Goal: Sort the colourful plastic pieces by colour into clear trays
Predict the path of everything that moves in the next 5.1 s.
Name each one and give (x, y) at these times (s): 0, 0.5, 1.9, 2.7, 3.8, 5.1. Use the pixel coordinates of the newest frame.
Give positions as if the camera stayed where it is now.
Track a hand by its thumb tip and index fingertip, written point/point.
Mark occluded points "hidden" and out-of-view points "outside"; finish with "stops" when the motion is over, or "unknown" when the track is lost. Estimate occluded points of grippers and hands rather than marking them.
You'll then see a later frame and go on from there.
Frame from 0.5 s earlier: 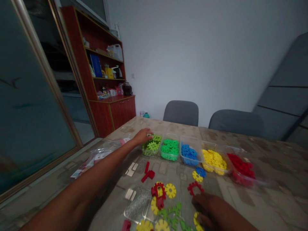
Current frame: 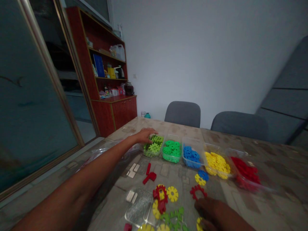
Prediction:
left hand: (151, 143)/(157, 135) (151, 143)/(156, 137) (148, 137)/(154, 129) (155, 139)/(155, 138) (150, 141)/(153, 140) (155, 150)/(158, 136)
right hand: (205, 225)/(199, 221) (192, 181)/(186, 181) (155, 142)/(155, 138) (161, 141)/(161, 142) (224, 215)/(213, 210) unknown

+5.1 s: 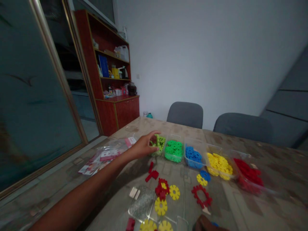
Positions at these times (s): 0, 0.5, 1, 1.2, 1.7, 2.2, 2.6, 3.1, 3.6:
bunch of light green branch pieces: hidden hidden (188, 200) (181, 185) (156, 140) (153, 143) (155, 143) stops
left hand: (158, 149)/(161, 136) (152, 145)/(158, 137) (149, 142)/(157, 138) (148, 145)/(158, 138) (146, 141)/(150, 140) (148, 145)/(152, 142) unknown

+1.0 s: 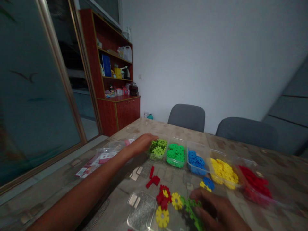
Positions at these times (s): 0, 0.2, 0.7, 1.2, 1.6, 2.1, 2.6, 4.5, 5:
bunch of light green branch pieces: (192, 210) (185, 194) (158, 144) (154, 146) (157, 146) (156, 145) (157, 144) hidden hidden
left hand: (150, 145)/(159, 141) (150, 148)/(160, 140) (147, 143)/(152, 143) (149, 148)/(153, 145) unknown
right hand: (194, 207)/(191, 206) (186, 191)/(184, 188) (160, 138)/(161, 137) (152, 145)/(154, 142) (157, 149)/(157, 145) (157, 153)/(158, 148) (155, 151)/(156, 148) unknown

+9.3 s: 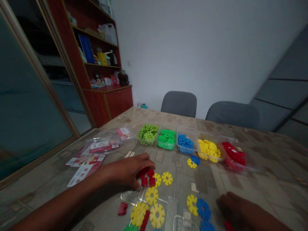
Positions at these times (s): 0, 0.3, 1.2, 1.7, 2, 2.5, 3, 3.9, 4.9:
small red block: (150, 173) (153, 177) (147, 177) (147, 176) (148, 173) (148, 160) (239, 149) hidden hidden
small red connector block: (152, 182) (152, 182) (155, 184) (208, 166) (245, 151) hidden hidden hidden hidden
blue flower disc: (203, 209) (203, 209) (203, 209) (203, 209) (203, 209) (203, 209) (203, 209) (203, 208) (198, 214)
blue flower disc: outside outside outside outside outside outside outside outside (179, 219)
left hand: (137, 190)/(153, 173) (141, 181)/(148, 177) (138, 190)/(147, 180) (138, 179)/(146, 179) (143, 183)/(147, 177) (147, 169)/(152, 165) (234, 150)/(240, 148) outside (180, 225)/outside

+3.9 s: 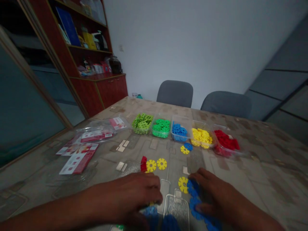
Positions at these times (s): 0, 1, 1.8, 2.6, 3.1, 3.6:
blue flower disc: (193, 187) (188, 192) (186, 190) (194, 193) (194, 160) hidden
blue flower disc: (150, 215) (170, 197) (159, 195) (165, 175) (169, 163) hidden
left hand: outside/(156, 211) (170, 202)/(168, 208) (155, 205)/(161, 190) unknown
right hand: (201, 206)/(188, 180) (202, 204)/(199, 196) (190, 200)/(188, 186) (205, 204)/(197, 189) (195, 162)/(195, 157) (197, 149)/(195, 148)

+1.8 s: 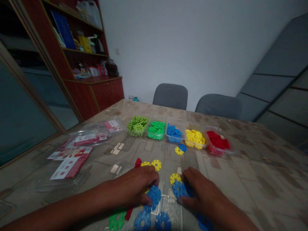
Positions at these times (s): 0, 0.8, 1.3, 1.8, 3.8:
notched red block: hidden hidden (110, 194) (110, 194) (157, 186)
blue flower disc: (180, 190) (187, 193) (187, 160) hidden hidden
blue flower disc: (153, 196) (159, 176) (162, 163) hidden hidden
right hand: (183, 200)/(182, 186) (197, 203)/(190, 189) (187, 162)/(188, 158) (190, 149)/(188, 148) (229, 143)/(223, 141)

